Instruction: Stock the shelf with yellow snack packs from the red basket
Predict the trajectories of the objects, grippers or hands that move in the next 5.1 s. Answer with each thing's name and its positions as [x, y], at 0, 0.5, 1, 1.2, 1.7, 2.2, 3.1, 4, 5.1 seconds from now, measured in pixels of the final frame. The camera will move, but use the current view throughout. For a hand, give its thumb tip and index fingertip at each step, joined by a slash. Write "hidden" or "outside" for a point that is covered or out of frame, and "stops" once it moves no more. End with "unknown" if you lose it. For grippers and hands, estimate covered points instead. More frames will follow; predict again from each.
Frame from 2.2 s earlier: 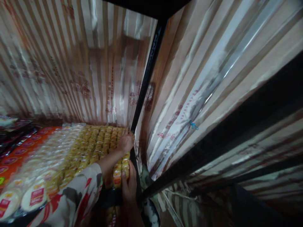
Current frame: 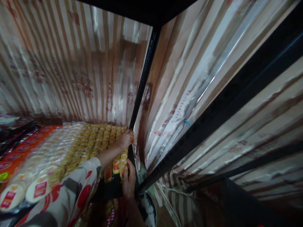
yellow snack pack with red label: [131, 135] hidden hidden hidden hidden [130, 142] [130, 142] hidden hidden
yellow snack pack with red label: hidden hidden hidden hidden hidden hidden [121, 172] [131, 140] hidden
left hand: [130, 138]/[134, 134] [132, 137]/[134, 137] [132, 138]/[135, 137] [133, 138]/[134, 139] [132, 138]/[134, 137] [123, 160]/[125, 160] [117, 173]/[121, 168] [131, 144]/[133, 140] [132, 141]/[133, 142]

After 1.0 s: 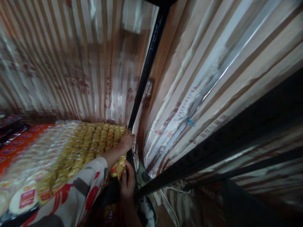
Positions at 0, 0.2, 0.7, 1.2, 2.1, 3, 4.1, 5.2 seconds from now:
yellow snack pack with red label: hidden hidden hidden hidden [119, 176] [130, 141] hidden [129, 146]
left hand: [132, 138]/[134, 137] [132, 138]/[134, 139] [131, 138]/[133, 137] [122, 163]/[123, 162] [115, 177]/[119, 172] [130, 145]/[133, 140] [131, 141]/[133, 142] [105, 175]/[107, 163]

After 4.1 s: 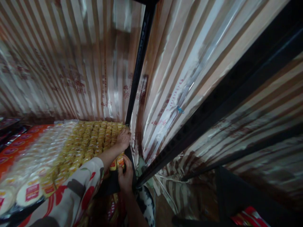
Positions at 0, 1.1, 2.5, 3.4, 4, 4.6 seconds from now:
left hand: [129, 136]/[130, 137] [105, 167]/[106, 156] [126, 144]/[130, 139] [130, 140]/[130, 140] [128, 140]/[130, 139] [116, 156]/[119, 154]

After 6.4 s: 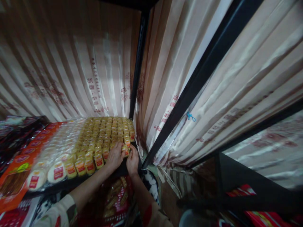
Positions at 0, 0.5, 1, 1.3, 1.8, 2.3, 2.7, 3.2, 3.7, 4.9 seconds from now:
yellow snack pack with red label: [125, 150] [130, 144] [134, 138] [134, 138] [134, 139] [133, 140] [133, 140] [133, 140] [133, 140] hidden
yellow snack pack with red label: hidden hidden hidden hidden hidden hidden [121, 150] [121, 151] [123, 150] [135, 143]
left hand: [123, 151]/[125, 147] [132, 136]/[133, 132] [132, 136]/[135, 134] [133, 136]/[134, 135] [132, 136]/[134, 134] [130, 142]/[132, 140] [117, 159]/[120, 153] [119, 160]/[118, 150] [122, 153]/[120, 150] [133, 142]/[134, 137]
right hand: [132, 152]/[130, 146] [130, 152]/[129, 146] [129, 153]/[129, 146] [128, 153]/[130, 145] [128, 153]/[131, 145] [128, 152]/[128, 146] [127, 154]/[124, 150] [126, 153]/[124, 152] [130, 153]/[128, 152] [132, 151]/[127, 153]

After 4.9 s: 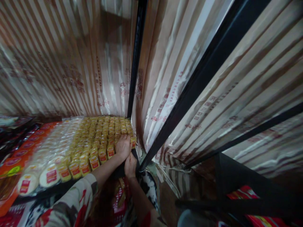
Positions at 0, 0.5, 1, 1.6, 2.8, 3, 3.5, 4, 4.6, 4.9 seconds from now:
yellow snack pack with red label: hidden hidden hidden hidden [97, 163] [101, 162] [105, 166] [123, 155] [132, 145] [133, 145]
left hand: [131, 143]/[131, 137] [130, 140]/[131, 137] [130, 142]/[132, 139] [106, 159]/[108, 153] [93, 183]/[96, 171] [96, 184]/[99, 172] [97, 176]/[94, 166] [120, 158]/[120, 153] [131, 148]/[131, 145] [132, 148]/[132, 144]
right hand: [130, 152]/[124, 154] [131, 153]/[130, 150] [130, 153]/[129, 148] [128, 153]/[126, 149] [100, 170]/[100, 165] [102, 171]/[102, 166] [106, 173]/[107, 166] [125, 172]/[126, 160] [130, 166]/[132, 152] [129, 162]/[134, 150]

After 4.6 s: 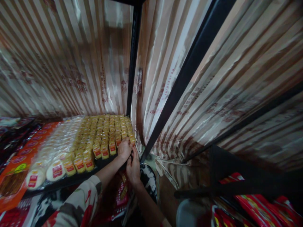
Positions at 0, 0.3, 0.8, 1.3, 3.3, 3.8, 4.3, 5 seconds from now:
yellow snack pack with red label: hidden hidden hidden hidden hidden [113, 185] [115, 161] [126, 145]
left hand: [132, 143]/[131, 141] [133, 143]/[132, 139] [129, 145]/[131, 144] [112, 174]/[117, 171] [105, 195]/[111, 192] [110, 185]/[111, 181] [113, 163]/[113, 159] [125, 145]/[124, 140]
right hand: [131, 159]/[132, 146] [130, 156]/[134, 144] [129, 155]/[132, 144] [127, 157]/[126, 149] unknown

